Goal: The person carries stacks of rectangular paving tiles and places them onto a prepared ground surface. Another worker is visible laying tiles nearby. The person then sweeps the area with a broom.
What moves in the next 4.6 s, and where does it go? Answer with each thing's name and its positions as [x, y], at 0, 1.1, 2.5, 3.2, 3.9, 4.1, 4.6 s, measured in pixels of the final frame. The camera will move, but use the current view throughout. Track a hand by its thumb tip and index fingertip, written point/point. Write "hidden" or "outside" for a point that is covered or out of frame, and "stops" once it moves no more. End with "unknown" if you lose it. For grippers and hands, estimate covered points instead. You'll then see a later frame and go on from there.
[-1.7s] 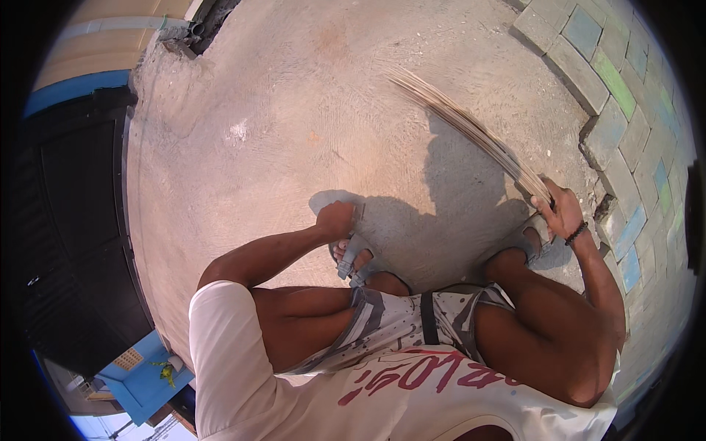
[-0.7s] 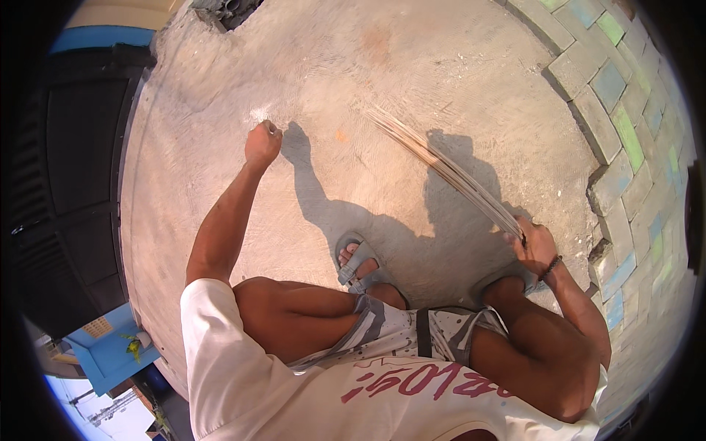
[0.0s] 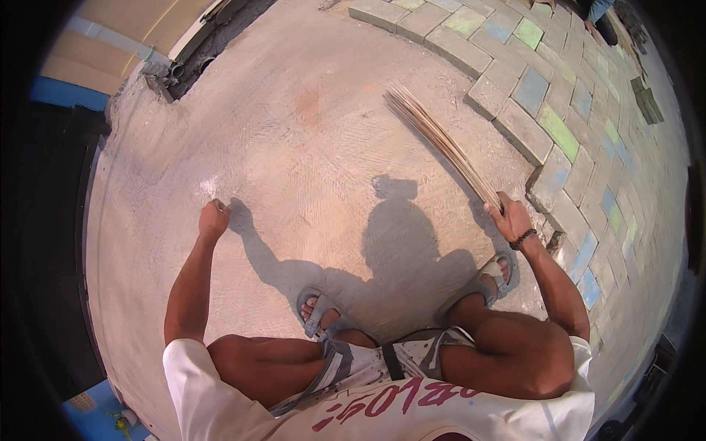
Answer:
stick broom: [452, 152] [521, 187] [434, 135] [461, 117] [421, 92] [451, 86] [446, 33]
left hand: [227, 208]/[223, 208] [243, 196]/[238, 196] [278, 221]/[255, 185] stops
right hand: [488, 207]/[497, 200] [542, 234]/[547, 230] [471, 175]/[483, 174] [486, 161]/[497, 168] [448, 127]/[460, 130] [469, 124]/[481, 131] [471, 68]/[474, 57]

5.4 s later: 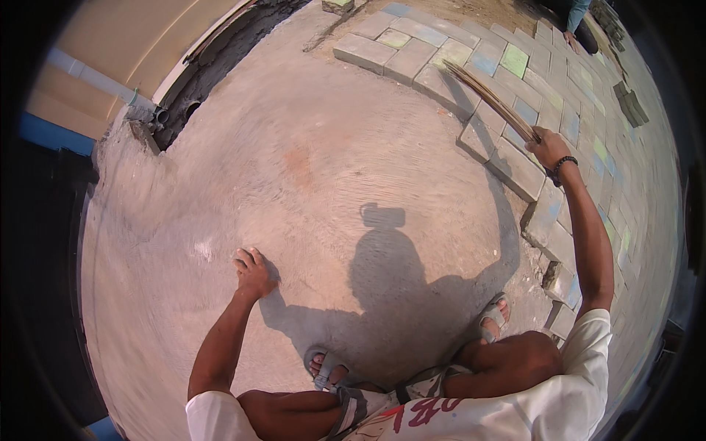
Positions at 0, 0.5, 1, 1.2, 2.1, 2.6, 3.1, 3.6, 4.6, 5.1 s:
stick broom: [500, 107] [540, 175] [512, 200] [531, 187] [524, 223] [487, 225] [506, 167] [481, 206] [494, 258] [481, 277]
left hand: [278, 283]/[251, 248] [276, 285]/[251, 249] [272, 285]/[246, 249] [272, 284]/[247, 247] [270, 283]/[245, 248] [270, 280]/[248, 246] [271, 276]/[248, 246] [266, 272]/[247, 247] [314, 210]/[309, 187] [347, 208]/[344, 184]
right hand: [533, 151]/[534, 135] [557, 228]/[563, 211] [526, 255]/[533, 237] [533, 242]/[541, 226] [523, 290]/[529, 271] [509, 274]/[515, 259] [510, 216]/[518, 205] [498, 268]/[504, 253] [520, 305]/[523, 293] [517, 321]/[522, 307]

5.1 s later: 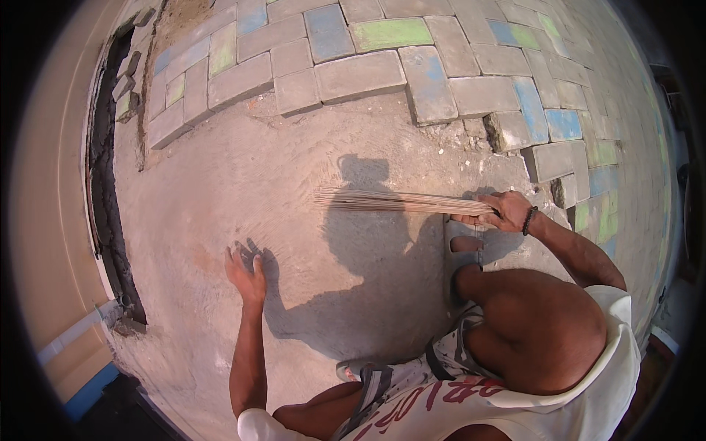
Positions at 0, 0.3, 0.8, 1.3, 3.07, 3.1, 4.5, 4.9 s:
stick broom: [417, 203] [466, 148] [470, 148] [462, 193] [469, 289] [478, 279] [521, 196] [477, 210]
left hand: [257, 259]/[237, 246] [263, 255]/[242, 240] [292, 250]/[269, 227] [295, 247]/[273, 223] [239, 265]/[228, 244] [239, 264]/[228, 244] [248, 263]/[238, 243] [261, 255]/[253, 235]
right hand: [488, 215]/[485, 194] [519, 202]/[519, 183] [519, 207]/[522, 191] [502, 278]/[512, 263] [510, 307]/[515, 296] [516, 301]/[521, 290] [531, 236]/[535, 231] [505, 246]/[509, 239]

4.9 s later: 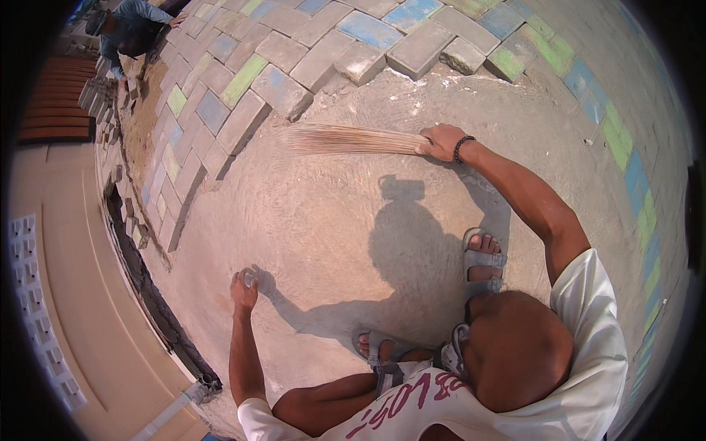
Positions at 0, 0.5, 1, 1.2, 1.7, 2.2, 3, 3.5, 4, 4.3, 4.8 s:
stick broom: [370, 141] [456, 127] [493, 140] [510, 112] [496, 196] [544, 119] [558, 183] [591, 197] [570, 167] [543, 148] [561, 150]
left hand: [257, 283]/[246, 271] [257, 283]/[246, 271] [261, 278]/[250, 266] [263, 276]/[251, 264] [263, 275]/[250, 263] [265, 263]/[252, 249] [341, 183]/[339, 156] [358, 207]/[359, 181] [338, 238]/[335, 213] [343, 250]/[338, 227] [344, 245]/[338, 221]
right hand: [423, 148]/[431, 140] [501, 153]/[511, 149] [534, 171]/[541, 168] [547, 155]/[558, 160] [546, 218]/[549, 206] [576, 162]/[583, 163] [537, 203]/[542, 202] [572, 208]/[575, 208] [555, 187]/[559, 187] [540, 180]/[542, 179] [562, 174]/[559, 175]

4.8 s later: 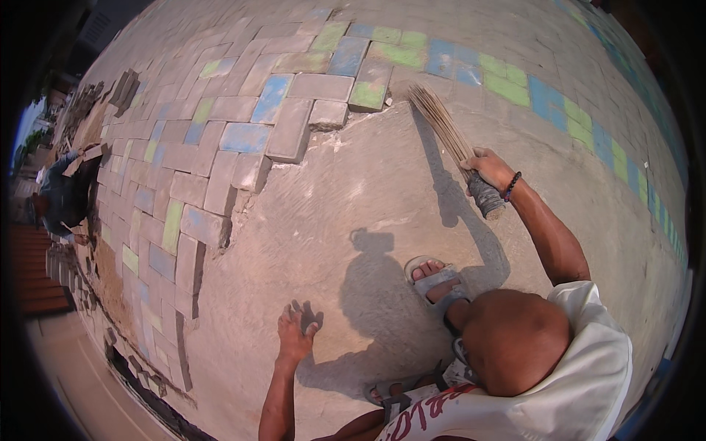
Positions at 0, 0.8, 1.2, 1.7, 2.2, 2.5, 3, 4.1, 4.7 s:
stick broom: [453, 141] [454, 180] [395, 179] [366, 192] [443, 155] [541, 192] [600, 195] [561, 76] outside
left hand: [315, 327]/[301, 311] [319, 326]/[305, 309] [315, 329]/[301, 312] [316, 327]/[303, 309] [269, 387]/[260, 381] outside outside [136, 104]/[149, 117] outside/[186, 0]
right hand: [464, 163]/[464, 163] [443, 218]/[454, 206] [391, 218]/[404, 202] [361, 246]/[374, 228] [452, 208]/[461, 186] [557, 245]/[562, 221] [626, 257]/[618, 240] [583, 86]/[595, 145] outside

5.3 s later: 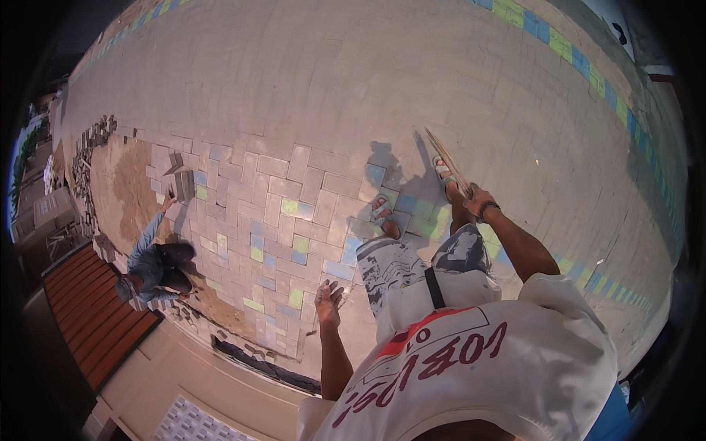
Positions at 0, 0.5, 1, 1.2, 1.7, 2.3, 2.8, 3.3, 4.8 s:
stick broom: [452, 169] [410, 161] [425, 182] [426, 175] [427, 195] [429, 202] [422, 204] [435, 216] [424, 142]
left hand: [329, 288]/[330, 283] [487, 361]/[490, 361] [506, 337]/[508, 335] [509, 343]/[510, 340] [518, 329]/[520, 325] [515, 327]/[516, 323] [510, 326]/[511, 322] [501, 324]/[501, 320] [479, 316]/[480, 313]
right hand: [466, 201]/[472, 187] [437, 183]/[431, 167] [459, 205]/[451, 184] [442, 204]/[439, 184] [455, 214]/[448, 196] [454, 225]/[448, 205] [451, 223]/[443, 206] [468, 222]/[457, 207] [450, 172]/[448, 151]

